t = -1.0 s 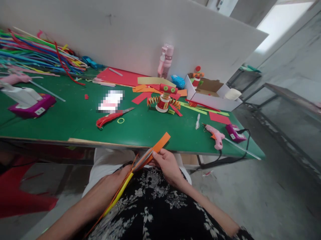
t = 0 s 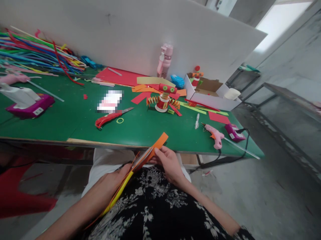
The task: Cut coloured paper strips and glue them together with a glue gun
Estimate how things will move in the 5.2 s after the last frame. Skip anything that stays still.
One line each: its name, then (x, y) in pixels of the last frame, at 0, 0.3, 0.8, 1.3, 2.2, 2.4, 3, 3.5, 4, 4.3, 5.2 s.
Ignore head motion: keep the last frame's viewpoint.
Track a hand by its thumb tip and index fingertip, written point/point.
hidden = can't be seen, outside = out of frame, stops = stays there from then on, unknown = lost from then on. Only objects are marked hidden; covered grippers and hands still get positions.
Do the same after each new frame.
scissors with red and yellow handles: (131, 172) (131, 172) (133, 171) (134, 170) (135, 169) (136, 169) (133, 171) (135, 169) (128, 145) (124, 130) (146, 129)
orange paper strip: (151, 154) (151, 155) (150, 156) (149, 158) (149, 160) (147, 161) (146, 162) (145, 166) (147, 155) (185, 136) (208, 104)
thin orange paper offcut: hidden hidden hidden hidden (114, 203) (114, 203) (111, 206) (112, 207) (112, 168) (112, 145) (146, 149)
right hand: (152, 149)/(150, 151) (150, 150)/(149, 152) (149, 152)/(147, 153) (148, 152)/(147, 154) (150, 152)/(149, 153) (150, 152)/(149, 153) (154, 148)/(152, 152) (151, 151)/(151, 155) (171, 133)/(168, 137) (217, 111)/(215, 117) (246, 49)/(242, 59)

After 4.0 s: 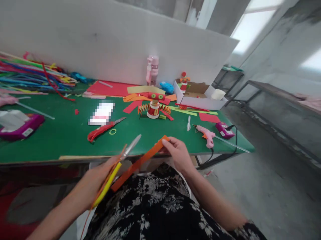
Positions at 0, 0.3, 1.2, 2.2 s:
scissors with red and yellow handles: (121, 155) (115, 140) (135, 137) (135, 137)
orange paper strip: (140, 162) (177, 139) (190, 108) (170, 131)
thin orange paper offcut: (105, 180) (103, 157) (136, 157) hidden
right hand: (162, 139)/(161, 142) (203, 112)/(203, 118) (213, 59)/(211, 67) (199, 106)/(202, 110)

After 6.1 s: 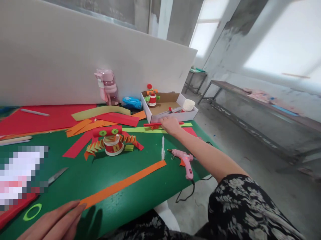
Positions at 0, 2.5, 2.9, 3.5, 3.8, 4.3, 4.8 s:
orange paper strip: hidden (122, 184) (122, 184) (120, 187) (117, 186) (115, 186) (106, 190)
narrow red paper strip: (161, 124) (105, 214) (75, 219) (55, 197) (68, 189) stops
right hand: (162, 123)/(161, 122) (158, 185)/(158, 190) (152, 179)/(158, 187) (124, 186)/(124, 181) (122, 188)/(123, 181) (110, 199)/(111, 185) (100, 193)/(102, 199)

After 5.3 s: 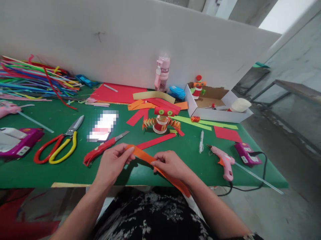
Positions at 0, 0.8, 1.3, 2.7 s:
orange paper strip: (160, 167) (151, 158) (155, 165) (171, 160)
narrow red paper strip: (149, 143) (149, 143) (149, 143) (170, 155)
left hand: (136, 148)/(133, 153) (121, 150)/(117, 154) (121, 165)/(114, 174) (142, 159)/(145, 155)
right hand: (152, 163)/(153, 170) (181, 161)/(183, 168) (190, 160)/(191, 165) (187, 156)/(186, 158)

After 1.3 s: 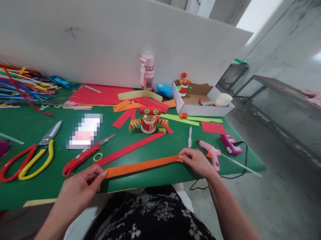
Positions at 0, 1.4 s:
orange paper strip: (143, 165) (158, 159)
narrow red paper strip: (131, 147) (157, 154)
left hand: (107, 170)/(101, 180) (130, 161)/(134, 156)
right hand: (179, 156)/(181, 161) (176, 152)/(176, 155)

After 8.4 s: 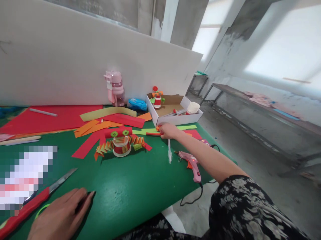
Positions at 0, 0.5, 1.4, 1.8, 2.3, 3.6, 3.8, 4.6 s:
orange paper strip: (159, 135) (157, 134) hidden hidden hidden (182, 135) stops
narrow red paper strip: (166, 135) (166, 134) (168, 127) (163, 129) (186, 126) (178, 139) stops
wide red paper strip: (124, 120) (124, 120) (124, 120) (124, 120) (124, 120) (143, 101) (127, 127) (113, 201)
left hand: (93, 197)/(86, 205) (93, 195)/(87, 205) (90, 198)/(85, 205) (91, 198)/(84, 207) (93, 198)/(87, 204) (90, 192)/(85, 205) (43, 220)/(22, 201) outside/(91, 210)
right hand: (162, 137)/(161, 135) (162, 135)/(160, 134) (165, 125)/(164, 125) (160, 128)/(160, 130) (175, 126)/(175, 127) (173, 96)/(172, 98) (186, 148)/(170, 143) (148, 197)/(136, 190)

